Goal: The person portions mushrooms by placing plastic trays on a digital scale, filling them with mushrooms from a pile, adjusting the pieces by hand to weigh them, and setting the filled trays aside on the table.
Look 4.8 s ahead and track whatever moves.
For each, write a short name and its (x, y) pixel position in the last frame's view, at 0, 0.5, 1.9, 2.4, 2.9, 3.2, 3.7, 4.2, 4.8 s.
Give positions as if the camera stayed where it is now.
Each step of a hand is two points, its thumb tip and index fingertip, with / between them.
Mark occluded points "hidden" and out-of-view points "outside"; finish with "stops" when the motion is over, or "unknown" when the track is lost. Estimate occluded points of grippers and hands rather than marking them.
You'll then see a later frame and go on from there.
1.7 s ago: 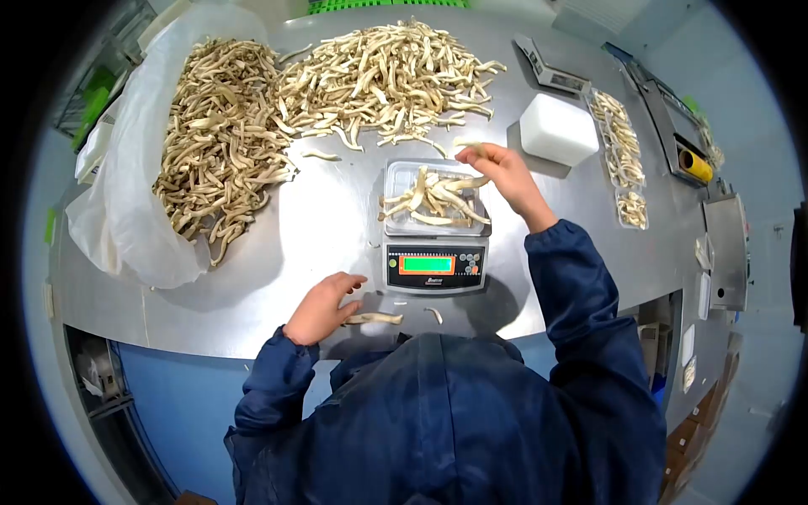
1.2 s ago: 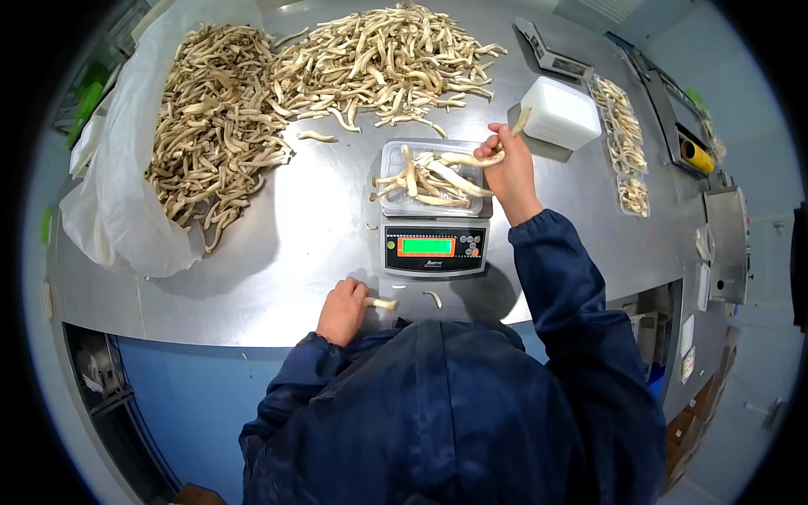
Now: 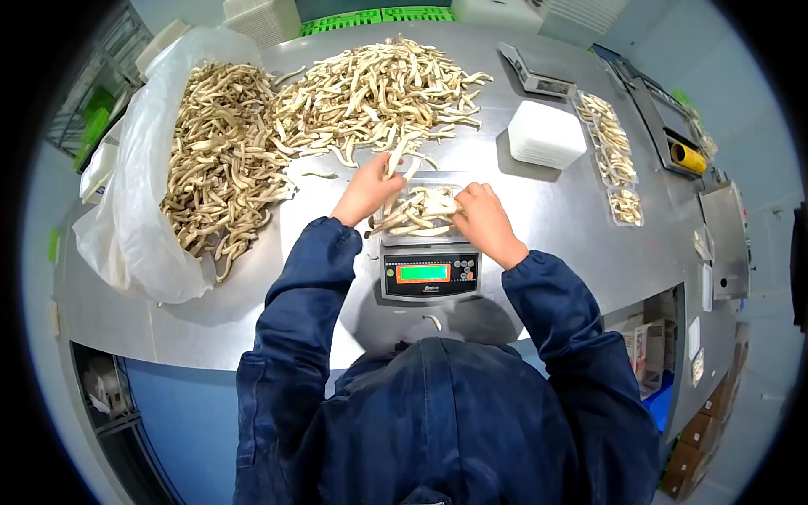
cream mushroom with tapered stem: (395, 157) (349, 169) hidden hidden hidden hidden hidden hidden hidden
small thin mushroom piece: (434, 321) (434, 321) (434, 321) (434, 321) (434, 321) (434, 321) (418, 316) (394, 310) hidden
small curved mushroom: hidden hidden (396, 335) (396, 335) (396, 335) (396, 335) (397, 337) (385, 303) (358, 312)
long mushroom with brown cap: hidden hidden hidden (402, 185) (402, 185) (402, 185) (402, 185) (402, 185) (382, 173)
left hand: (404, 180)/(398, 162) (361, 177)/(367, 170) (423, 203)/(433, 179) (418, 163)/(430, 158) (332, 177)/(342, 164) (336, 195)/(342, 186) (394, 347)/(396, 330) (375, 293)/(397, 285) (357, 297)/(373, 295)
right hand: (459, 214)/(460, 205) (448, 202)/(448, 185) (484, 205)/(470, 195) (483, 197)/(475, 192) (520, 214)/(514, 209) (485, 296)/(481, 289) (434, 330)/(437, 322) (393, 313)/(396, 302) (403, 170)/(405, 164)

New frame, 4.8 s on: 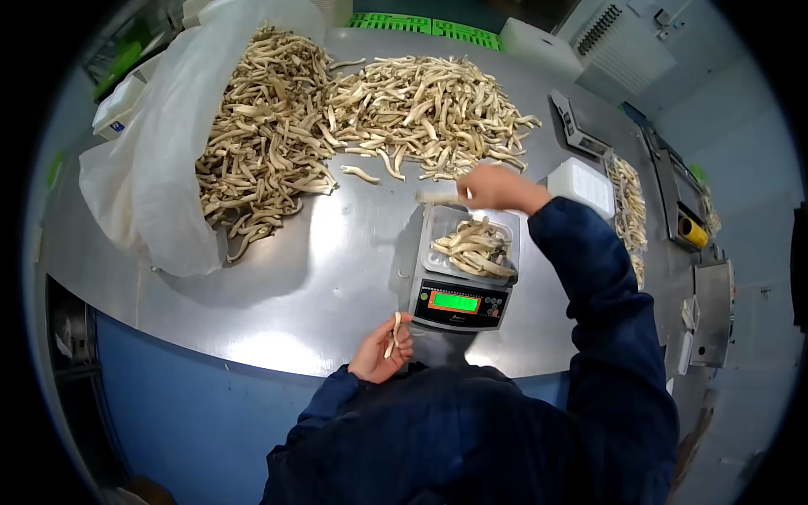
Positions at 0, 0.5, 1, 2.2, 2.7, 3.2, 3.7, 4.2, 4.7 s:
small curved mushroom: (395, 332) (367, 317) (389, 231) (458, 202) hidden hidden hidden hidden hidden
thick white mushroom: hidden hidden (507, 274) (507, 274) (507, 274) (507, 274) (507, 274) (478, 290) (435, 359)
left hand: (393, 315)/(410, 317) (357, 302)/(373, 297) (387, 233)/(388, 211) (453, 201)/(455, 197) (397, 158)/(389, 137) (473, 248)/(473, 223) (462, 223)/(466, 217) (461, 224)/(466, 213) (449, 279)/(454, 259)
right hand: (466, 201)/(467, 195) (560, 220)/(553, 216) (562, 299)/(553, 296) (557, 303)/(550, 299) (560, 303)/(552, 300) (528, 258)/(528, 248) (506, 238)/(499, 232) (480, 296)/(494, 286) (455, 365)/(460, 351)

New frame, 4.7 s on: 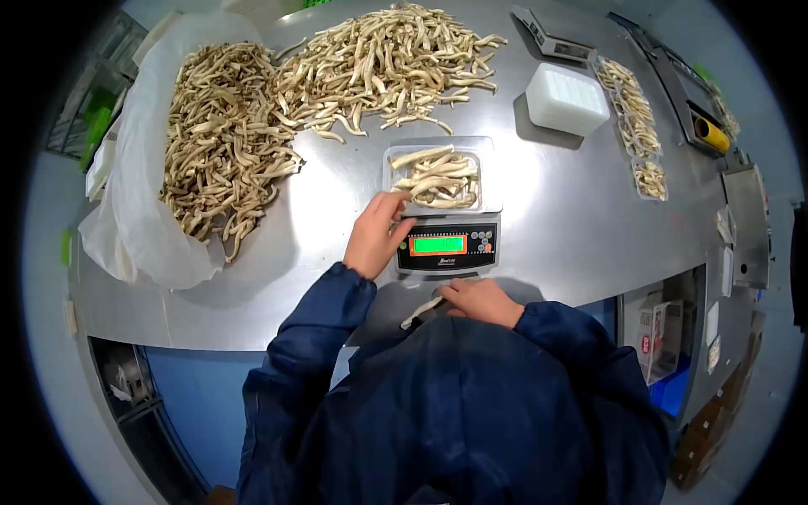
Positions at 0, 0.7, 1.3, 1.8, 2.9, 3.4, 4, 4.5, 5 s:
thick white mushroom: (423, 311) (435, 301) (462, 150) (440, 158) hidden hidden hidden hidden hidden
left hand: (411, 222)/(409, 199) (397, 191)/(396, 189) (385, 195)/(384, 178) (430, 217)/(391, 157) (426, 222)/(387, 153) (431, 225)/(387, 164) (444, 214)/(409, 147) (447, 207)/(430, 150) (447, 216)/(443, 151)
right hand: (452, 314)/(454, 298) (466, 304)/(460, 300) (496, 156)/(490, 153) (465, 163)/(457, 155) (479, 196)/(476, 191) (450, 185)/(447, 174) (475, 148)/(471, 133) (482, 180)/(481, 168) (471, 195)/(472, 175)

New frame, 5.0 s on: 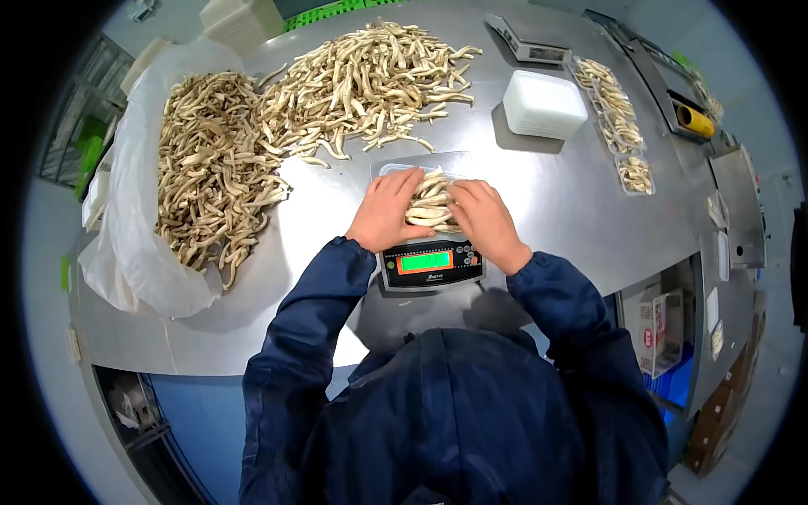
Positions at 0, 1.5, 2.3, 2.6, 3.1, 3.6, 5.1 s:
clear plastic tray: (424, 199) (424, 199) (414, 191) (412, 190) (409, 189) (398, 193) (398, 193)
left hand: (430, 233)/(420, 171) (379, 201)/(355, 162) (369, 213)/(372, 193) (389, 206)/(392, 199) (387, 207)/(392, 197) (405, 208)/(388, 168) (384, 201)/(394, 195)
right hand: (451, 211)/(451, 192) (438, 206)/(434, 161) (450, 160)/(453, 160) (442, 216)/(445, 207) (428, 223)/(431, 212) (410, 204)/(405, 167) (433, 154)/(435, 153)

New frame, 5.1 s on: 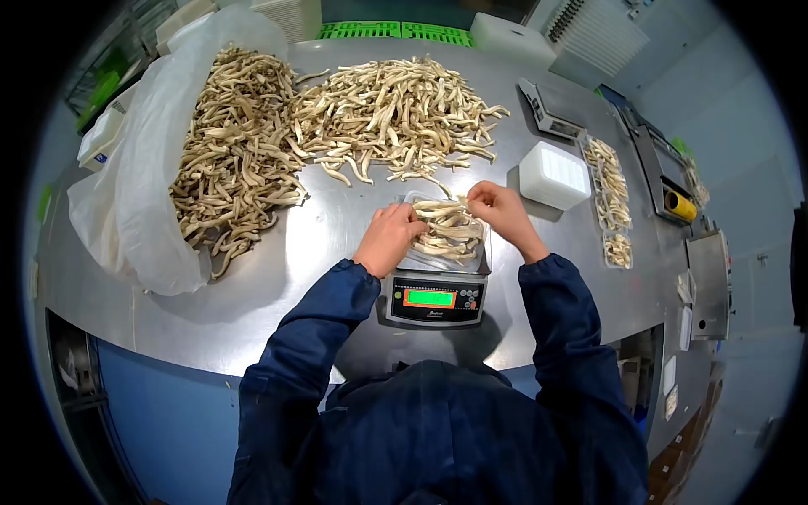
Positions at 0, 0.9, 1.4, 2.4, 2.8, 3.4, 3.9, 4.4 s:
clear plastic tray: (444, 231) (444, 231) (452, 235) (627, 259) (621, 250) stops
clear plastic tray: hidden hidden hidden (561, 171) (561, 171) (560, 169) (557, 170) (566, 153)
left hand: (413, 234)/(424, 231) (397, 245)/(397, 226) (417, 240)/(397, 192) (325, 256)/(311, 231) (301, 256)/(286, 234) (308, 266)/(290, 238) (250, 290)/(228, 269) (245, 291)/(224, 270)
right hand: (469, 204)/(470, 203) (429, 256)/(436, 218) (490, 211)/(487, 207) (627, 285)/(628, 284) (621, 263)/(621, 263) (580, 194)/(581, 190) (573, 187)/(572, 187) (586, 165)/(586, 163)

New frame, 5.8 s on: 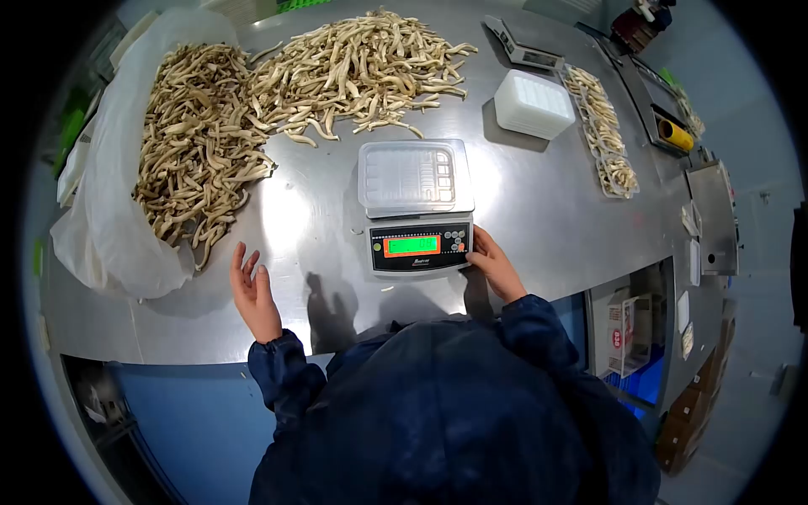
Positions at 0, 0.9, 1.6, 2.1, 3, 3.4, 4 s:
handful of cream mushrooms: hidden hidden hidden (379, 70) (398, 66) (405, 102) (408, 171)
left hand: (260, 268)/(241, 246) (270, 202)/(270, 194) (331, 80)/(346, 88) (365, 55)/(376, 58) (342, 79)/(343, 75) (311, 108)/(319, 101) (347, 120)/(357, 110)
right hand: (469, 254)/(468, 224) (487, 156)/(481, 145) (392, 66)/(391, 78) (372, 55)/(374, 57) (399, 49)/(403, 47) (421, 113)/(401, 94) (437, 139)/(422, 123)

